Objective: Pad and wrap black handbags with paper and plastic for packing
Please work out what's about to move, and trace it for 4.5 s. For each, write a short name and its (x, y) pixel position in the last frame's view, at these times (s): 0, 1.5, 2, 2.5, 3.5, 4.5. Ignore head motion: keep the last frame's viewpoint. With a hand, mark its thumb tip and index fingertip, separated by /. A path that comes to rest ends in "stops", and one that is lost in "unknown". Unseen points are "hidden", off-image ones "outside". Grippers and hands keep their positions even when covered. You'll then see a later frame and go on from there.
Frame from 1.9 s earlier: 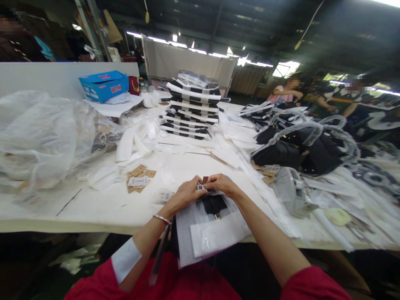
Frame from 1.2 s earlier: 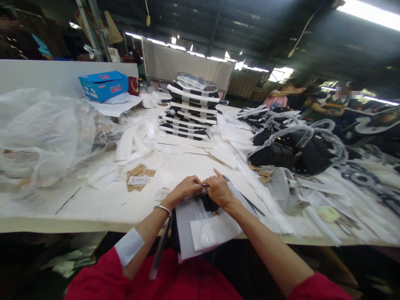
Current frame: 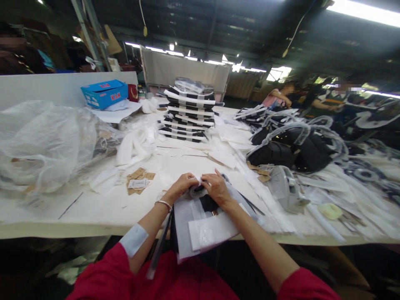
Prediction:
coiled strap in plastic: (198, 189) (210, 185) (210, 184) (192, 185) (182, 188) (183, 187)
right hand: (203, 180)/(200, 180) (300, 190)/(304, 193) (304, 205)/(309, 207) unknown

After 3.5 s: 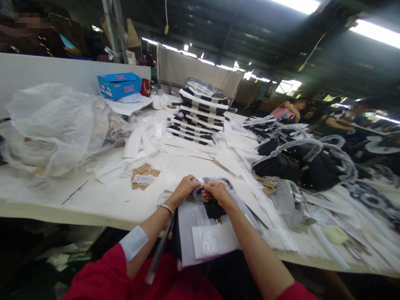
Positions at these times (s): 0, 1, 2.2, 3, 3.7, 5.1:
black handbag wrapped in white paper: (211, 227) (210, 227) (218, 223) (212, 205) (213, 207) (233, 185)
coiled strap in plastic: (201, 193) (201, 191) (218, 180) (218, 180) (218, 180) hidden
left hand: (200, 183)/(198, 183) (201, 183)/(200, 183) (194, 210)/(192, 188) (186, 195)/(184, 182) (185, 201)/(177, 184) (166, 198)/(170, 185)
right hand: (201, 184)/(205, 188) (204, 183)/(197, 177) (248, 215)/(250, 208) (231, 225)/(231, 209) (244, 244)/(235, 246) (240, 195)/(234, 190)

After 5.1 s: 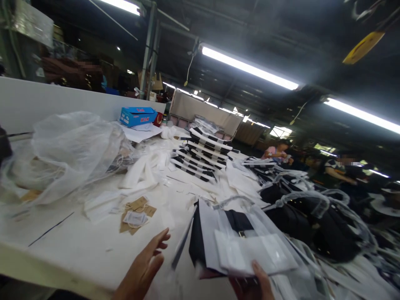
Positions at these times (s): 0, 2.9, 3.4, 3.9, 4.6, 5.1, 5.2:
black handbag wrapped in white paper: (241, 242) (228, 137) stops
black handbag with gold clasp: (289, 223) (287, 214) (293, 195) (266, 218) (240, 296) (229, 266) (230, 265)
right hand: (251, 260)/(242, 250) (293, 191)/(299, 194) (333, 153)/(323, 153) (291, 169)/(302, 174) (258, 200)/(264, 203) (298, 251)/(310, 231) (283, 269)/(289, 243)

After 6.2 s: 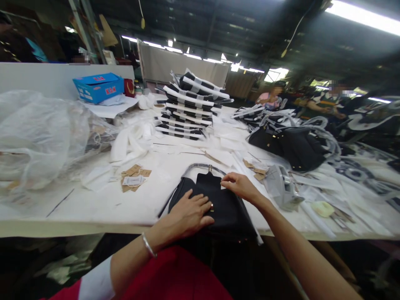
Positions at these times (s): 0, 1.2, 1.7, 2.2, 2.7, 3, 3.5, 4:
black handbag with gold clasp: (209, 208) (203, 200) (206, 200) (201, 193) (201, 189) (202, 191) (201, 193) (201, 190)
left hand: (213, 218)/(215, 202) (200, 183)/(195, 179) (201, 185)/(198, 181) (193, 211)/(203, 200) (195, 205)/(198, 198) (195, 206)/(200, 194) (191, 216)/(189, 193) (215, 183)/(214, 179)
right hand: (222, 184)/(221, 184) (215, 190)/(212, 189) (207, 200)/(206, 189) (214, 201)/(211, 192) (214, 209)/(209, 196) (212, 211)/(207, 197) (197, 205)/(199, 186) (196, 203)/(199, 184)

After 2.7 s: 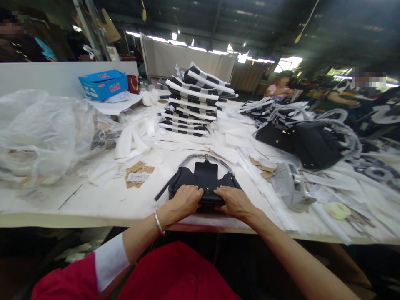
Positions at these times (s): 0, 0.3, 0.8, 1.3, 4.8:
left hand: (198, 204)/(201, 196) (198, 204)/(203, 192) (194, 214)/(191, 191) (218, 181)/(218, 177) (206, 189)/(210, 190)
right hand: (218, 207)/(213, 194) (215, 210)/(210, 195) (200, 203)/(202, 184) (199, 201)/(203, 181) (210, 197)/(208, 186)

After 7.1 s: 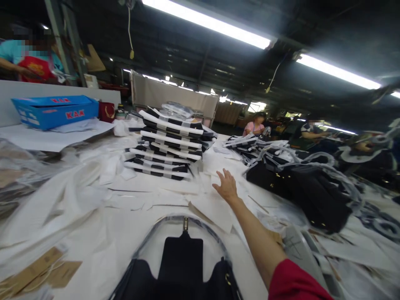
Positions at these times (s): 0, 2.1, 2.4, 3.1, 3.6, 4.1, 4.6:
white padding sheet: hidden (248, 227) (234, 246) outside outside outside outside
right hand: (215, 183)/(218, 172) (267, 199)/(271, 203) outside outside outside outside outside

